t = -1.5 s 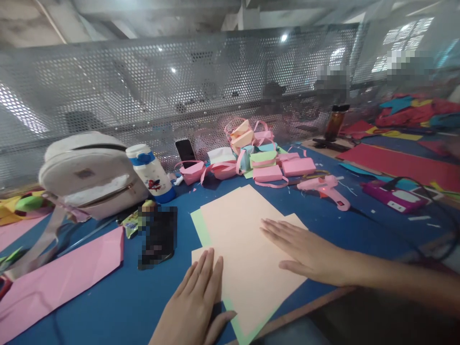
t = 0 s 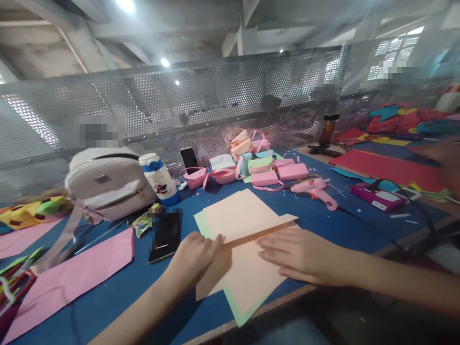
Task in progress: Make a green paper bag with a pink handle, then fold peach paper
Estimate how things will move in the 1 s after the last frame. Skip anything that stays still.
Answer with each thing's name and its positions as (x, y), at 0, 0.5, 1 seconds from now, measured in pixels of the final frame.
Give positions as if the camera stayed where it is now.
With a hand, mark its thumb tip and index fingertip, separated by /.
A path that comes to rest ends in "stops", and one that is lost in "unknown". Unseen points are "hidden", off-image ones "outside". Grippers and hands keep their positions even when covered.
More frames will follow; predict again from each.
folded peach paper sheet: (248, 257) (243, 249) (238, 233)
left hand: (205, 247)/(221, 240) (220, 229)/(222, 236) (220, 232)/(223, 237)
right hand: (279, 268)/(259, 256) (275, 272)/(254, 251) (263, 231)/(258, 240)

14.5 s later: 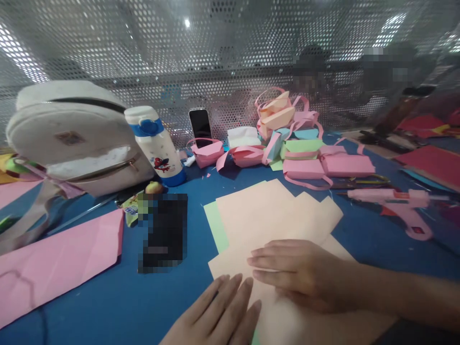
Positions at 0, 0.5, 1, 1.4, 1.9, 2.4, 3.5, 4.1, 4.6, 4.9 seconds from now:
folded peach paper sheet: (273, 261) (277, 263) (262, 255) (266, 275) (280, 274) (257, 241) (257, 244) (257, 245) stops
left hand: (238, 336)/(257, 303) (245, 335)/(261, 303) (245, 336)/(257, 299) outside/(312, 328) (299, 330)/(303, 295) (270, 292)/(266, 258) (268, 307)/(264, 244) (269, 310)/(271, 248) (266, 314)/(275, 254) (266, 312)/(276, 256)
right hand: (278, 293)/(252, 280) (280, 304)/(263, 285) (293, 282)/(275, 276) (280, 255)/(268, 245) (271, 275)/(254, 223) (272, 254)/(253, 222) (272, 257)/(257, 219) (273, 259)/(257, 220) (274, 262)/(257, 221) (274, 265)/(257, 223)

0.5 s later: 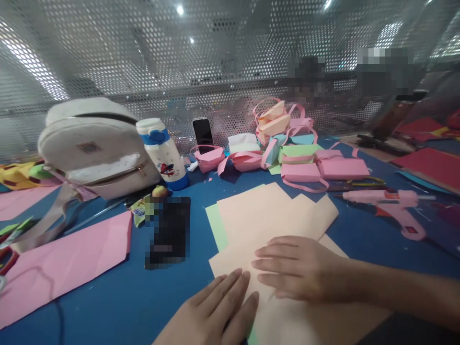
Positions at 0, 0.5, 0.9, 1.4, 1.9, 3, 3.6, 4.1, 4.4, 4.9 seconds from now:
folded peach paper sheet: (272, 259) (258, 251) (262, 270) (274, 268) (254, 240) (255, 243) (255, 244) (257, 244) (257, 246) (260, 247)
left hand: (241, 322)/(258, 296) (240, 322)/(253, 292) (308, 333)/(302, 317) (288, 314)/(293, 285) (265, 285)/(262, 255) (264, 302)/(261, 242) (266, 305)/(268, 246) (263, 309)/(271, 252) (263, 307)/(272, 254) (265, 303)/(275, 254)
right hand: (274, 295)/(259, 280) (285, 274)/(270, 271) (274, 251)/(264, 243) (266, 270)/(251, 223) (269, 253)/(251, 222) (269, 255)/(255, 219) (270, 258)/(255, 220) (271, 260)/(255, 221) stops

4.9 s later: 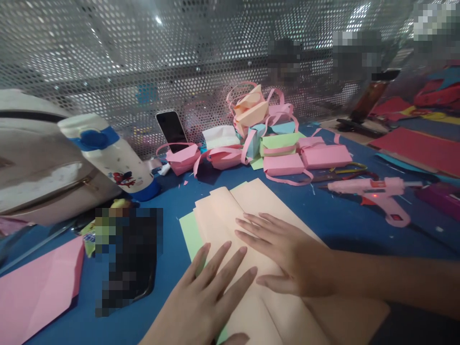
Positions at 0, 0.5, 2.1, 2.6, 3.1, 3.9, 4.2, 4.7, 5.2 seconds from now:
folded peach paper sheet: (243, 263) (246, 265) hidden hidden (255, 287) (247, 281) (247, 285) (247, 287) (249, 280)
left hand: (251, 335)/(259, 272) (247, 328)/(276, 309) unknown
right hand: (258, 279)/(237, 234) (258, 266)/(236, 234) unknown

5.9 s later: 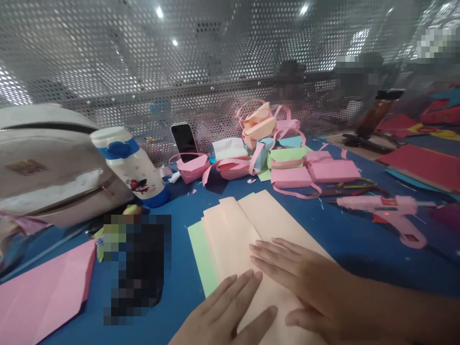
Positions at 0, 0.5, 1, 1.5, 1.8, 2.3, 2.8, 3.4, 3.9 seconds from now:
folded peach paper sheet: (244, 268) (248, 276) (263, 295) (263, 292) (263, 291) (263, 292) (263, 291) (261, 286) (261, 288)
left hand: (253, 331)/(277, 309) outside/(286, 321) outside outside outside outside outside outside outside
right hand: (284, 330)/(250, 261) (283, 323)/(252, 262) (285, 291)/(255, 261) (286, 292)/(256, 260) (286, 294)/(256, 261) (286, 297)/(256, 262) (287, 296)/(256, 262) (334, 328)/(299, 309) outside

